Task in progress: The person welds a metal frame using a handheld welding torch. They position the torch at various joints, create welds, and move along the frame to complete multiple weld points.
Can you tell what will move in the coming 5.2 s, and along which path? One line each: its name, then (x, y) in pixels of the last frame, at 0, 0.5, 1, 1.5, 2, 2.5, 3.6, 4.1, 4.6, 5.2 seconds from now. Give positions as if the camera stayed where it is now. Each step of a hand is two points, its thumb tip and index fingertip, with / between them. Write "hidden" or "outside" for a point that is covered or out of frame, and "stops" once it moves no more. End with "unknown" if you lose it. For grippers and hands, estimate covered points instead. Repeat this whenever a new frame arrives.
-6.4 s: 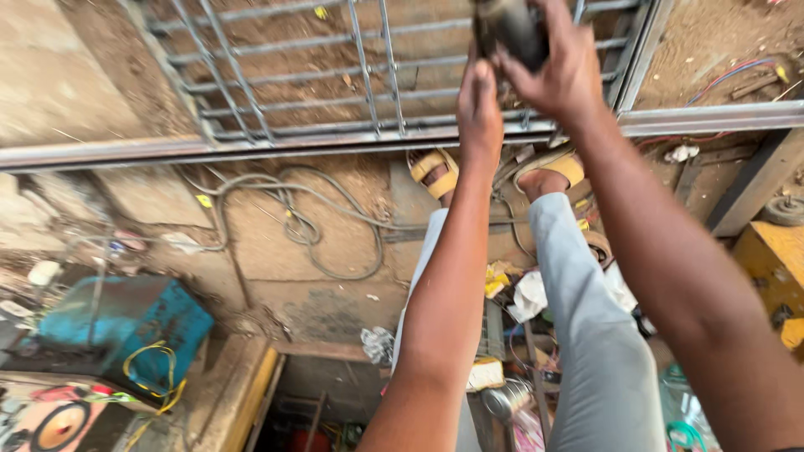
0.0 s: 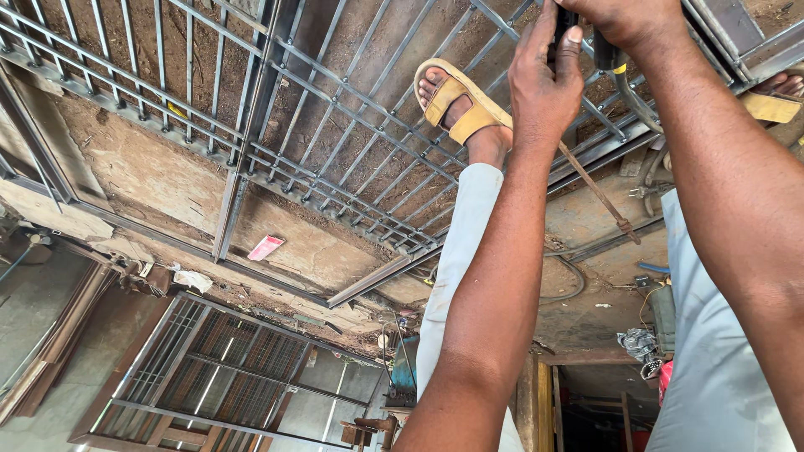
black welding electrode holder: (590, 23) (589, 19) (591, 15) (402, 60) (410, 54) (415, 50) (410, 53) (410, 53) (411, 51) (401, 70)
left hand: (576, 29)/(551, 1) (575, 31)/outside (558, 84)/(550, 57) (463, 96)/(443, 73) (445, 71)/(455, 47) (441, 62)/(449, 39) (438, 66)/(440, 48) (437, 63)/(437, 43) (438, 60)/(434, 47) (438, 79)/(433, 68)

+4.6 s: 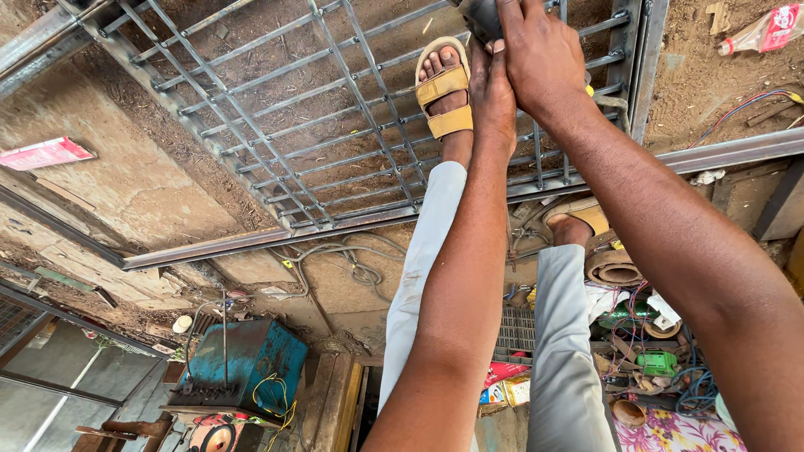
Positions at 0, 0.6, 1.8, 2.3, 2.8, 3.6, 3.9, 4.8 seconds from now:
black welding electrode holder: (482, 15) (461, 28) (457, 26) (459, 25) (458, 26) (465, 26) (467, 35) outside
left hand: (499, 42)/(477, 27) (487, 61)/(464, 47) (481, 59)/(454, 48) (483, 58)/(457, 44) (481, 58)/(458, 45) (487, 53)/(475, 38) (490, 68)/(467, 45) (445, 382)/(431, 356)
right hand: (496, 36)/outside (475, 56)/outside (474, 54)/outside (477, 55)/outside (475, 51)/outside (481, 52)/outside (482, 69)/outside (798, 396)/outside

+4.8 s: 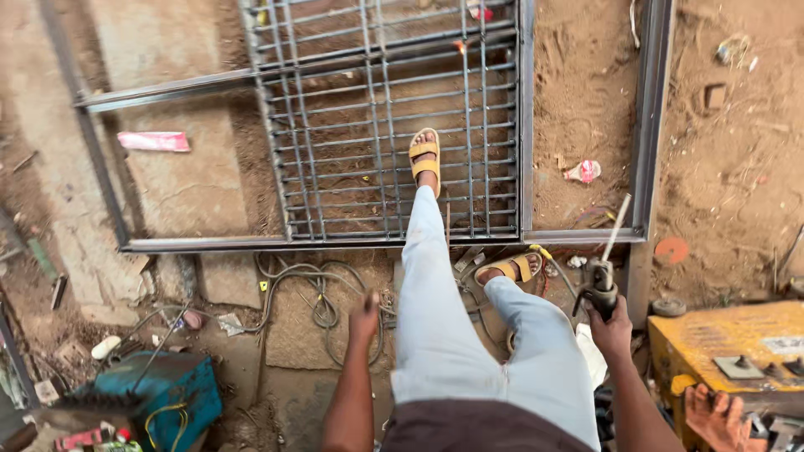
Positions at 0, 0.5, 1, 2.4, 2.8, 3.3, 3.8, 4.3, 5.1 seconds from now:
black welding electrode holder: (601, 289) (637, 317) (600, 392) (507, 413) (450, 409) (299, 292) (268, 256) (155, 157) (207, 109)
left hand: (381, 289)/(374, 285) (416, 414)/(411, 411) (293, 308)/(288, 285) (284, 402)/(294, 401) (248, 397)/(258, 391) (171, 374)/(188, 369) (138, 286)/(154, 287) (30, 144)/(40, 136) (91, 92)/(104, 85)
right hand: (584, 296)/(607, 285) (612, 311)/(646, 297) (579, 379)/(621, 373) (481, 419)/(518, 412) (431, 404)/(464, 399) (277, 316)/(312, 292) (239, 266)/(282, 251) (125, 172)/(181, 158) (204, 88)/(225, 98)

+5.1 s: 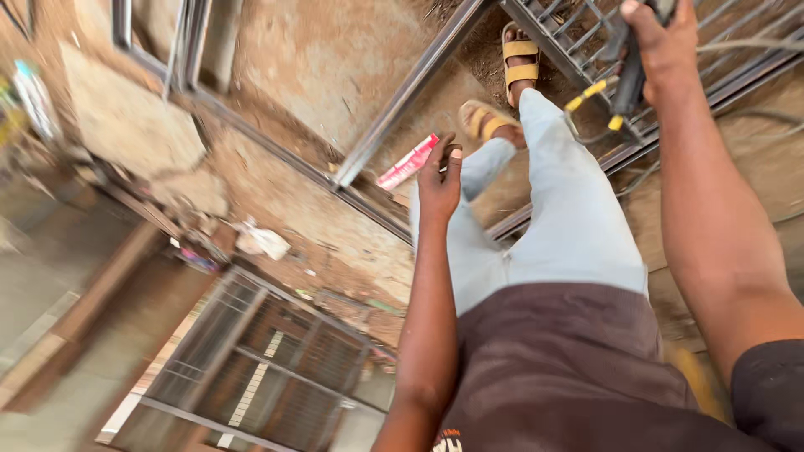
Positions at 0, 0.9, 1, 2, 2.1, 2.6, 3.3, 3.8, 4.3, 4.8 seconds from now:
black welding electrode holder: (638, 38) outside outside (575, 12) (577, 13) (574, 19) outside outside outside outside
left hand: (460, 152)/(452, 135) (543, 18)/outside (541, 19)/outside (583, 13)/outside (584, 14)/outside (575, 26)/outside (582, 15)/outside (586, 9)/outside stops
right hand: (624, 8)/outside outside outside unknown

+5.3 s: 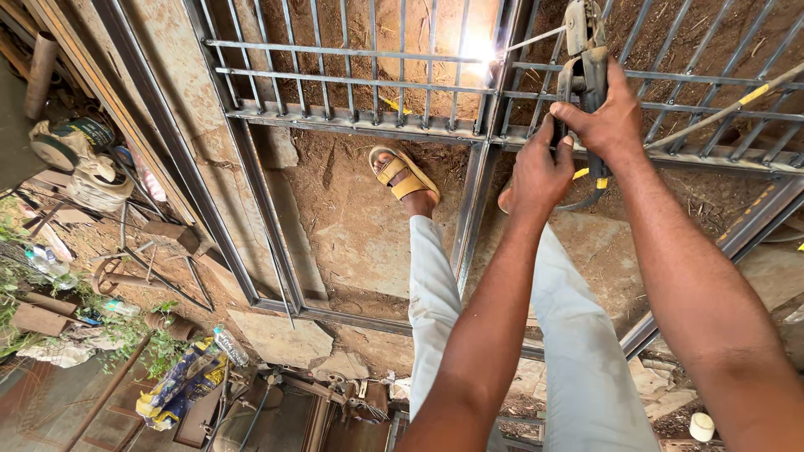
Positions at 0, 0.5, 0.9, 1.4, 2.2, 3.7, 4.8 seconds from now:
black welding electrode holder: (588, 78) (591, 77) (591, 74) (588, 75) (507, 144) (492, 159) (488, 159)
left hand: (569, 138)/(547, 113) (571, 137)/(551, 112) (571, 135)/(551, 110) (569, 135)/(547, 111) (512, 182)/(505, 167) (513, 167)/(510, 161) (512, 166)/(508, 164)
right hand: (556, 110)/(598, 56) (558, 109)/(598, 60) (555, 109)/(601, 54) (555, 109)/(600, 54) (513, 175)/(515, 129) (513, 179)/(493, 149) (507, 178)/(487, 149)

